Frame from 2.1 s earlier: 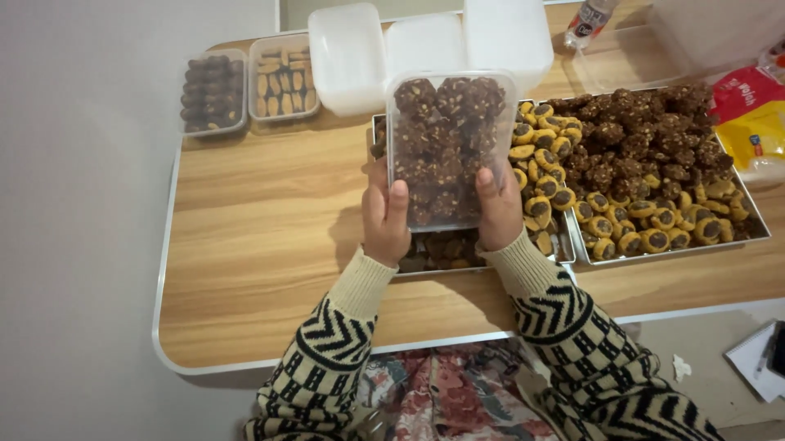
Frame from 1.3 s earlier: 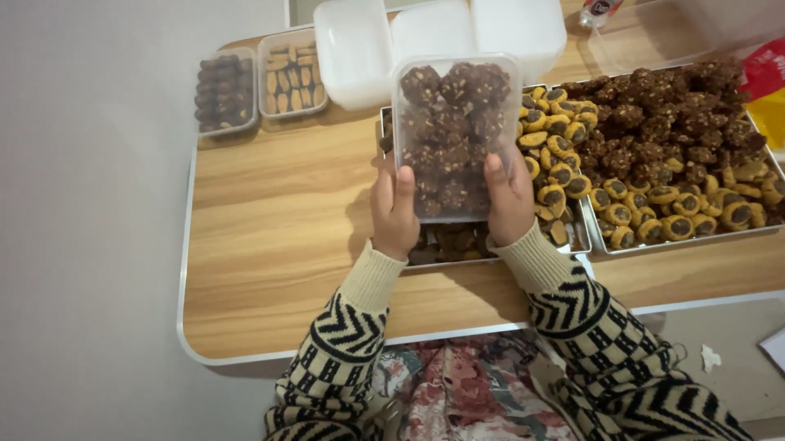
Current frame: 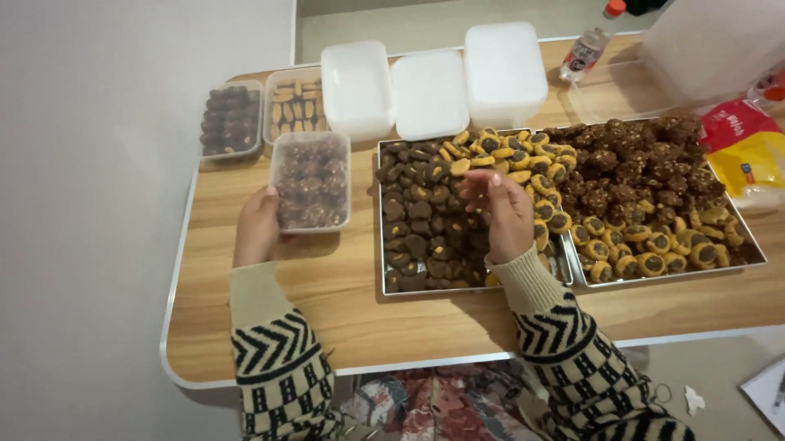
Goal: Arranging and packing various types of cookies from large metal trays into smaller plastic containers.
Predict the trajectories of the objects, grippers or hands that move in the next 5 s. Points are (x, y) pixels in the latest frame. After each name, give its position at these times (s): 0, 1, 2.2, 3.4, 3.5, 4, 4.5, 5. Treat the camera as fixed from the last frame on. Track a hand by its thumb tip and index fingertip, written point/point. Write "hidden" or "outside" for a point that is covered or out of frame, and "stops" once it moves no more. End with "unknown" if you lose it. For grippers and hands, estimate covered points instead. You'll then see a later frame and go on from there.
left hand: (274, 190)/(280, 184) (274, 199)/(274, 197) (409, 232)/(407, 225) (416, 243)/(409, 237) (416, 244)/(408, 238) (413, 237)/(403, 236) (409, 233)/(400, 233) (411, 234)/(404, 229)
right hand: (495, 174)/(468, 174) (501, 168)/(478, 168) (474, 196)/(470, 183) (464, 196)/(462, 188) (467, 194)/(465, 186) (546, 172)/(543, 161) (518, 198)/(519, 187) (514, 200)/(514, 189)

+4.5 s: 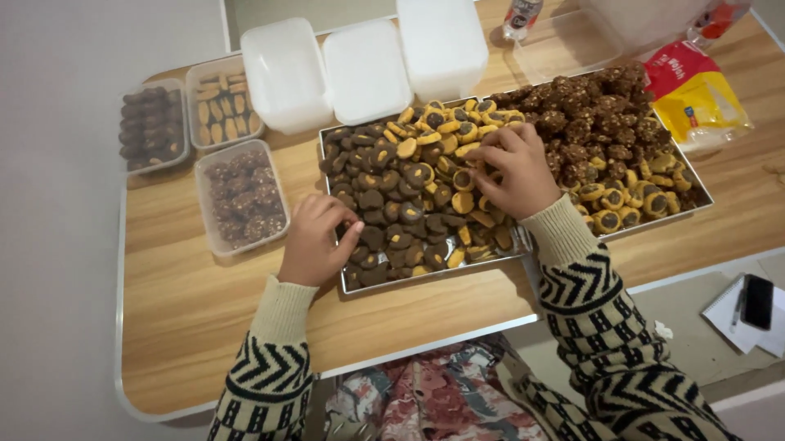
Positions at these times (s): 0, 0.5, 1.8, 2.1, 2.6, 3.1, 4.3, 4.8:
left hand: (363, 224)/(354, 225) (365, 225)/(357, 221) (385, 258)/(370, 246) (339, 212)/(339, 212) (349, 222)/(338, 198) (336, 204)/(331, 205) (341, 204)/(337, 207) (363, 225)/(350, 213)
right hand: (471, 171)/(470, 160) (468, 173)/(466, 162) (476, 162)/(472, 153) (489, 146)/(484, 140) (495, 137)/(489, 133) (507, 133)/(497, 129) stops

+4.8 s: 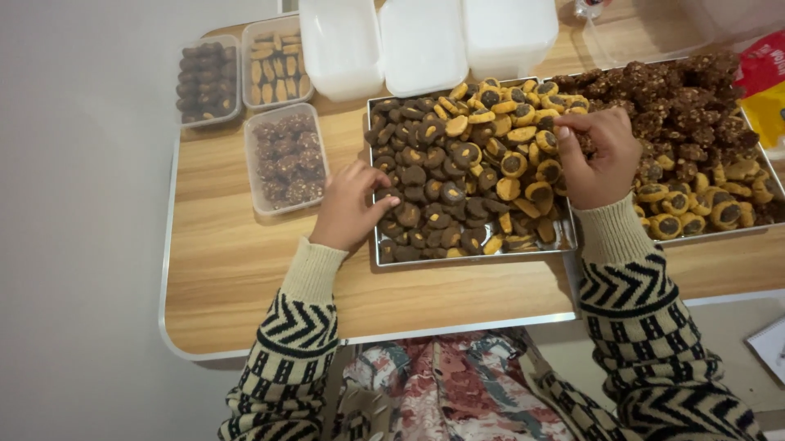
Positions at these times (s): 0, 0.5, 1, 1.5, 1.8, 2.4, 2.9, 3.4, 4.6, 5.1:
clear lidded container of chocolate nut clusters: (288, 159) (288, 159) (282, 163) (280, 170) (265, 187) (205, 196) (211, 183) stops
left hand: (400, 203)/(389, 189) (352, 159)/(349, 155) (344, 159)/(333, 153) (339, 167)/(320, 150) (314, 176)/(296, 164) (245, 181)/(237, 173) (259, 170)/(250, 163) (267, 174)/(256, 163) (369, 152)/(372, 141) (368, 152)/(372, 140)
right hand: (561, 123)/(554, 118) (560, 124)/(555, 124) (562, 133)/(558, 123) (568, 130)/(562, 123) (564, 130)/(560, 125) (562, 129)/(558, 123) (557, 129)/(552, 124) (557, 131)/(553, 123) (547, 134)/(541, 128) (549, 133)/(544, 128)

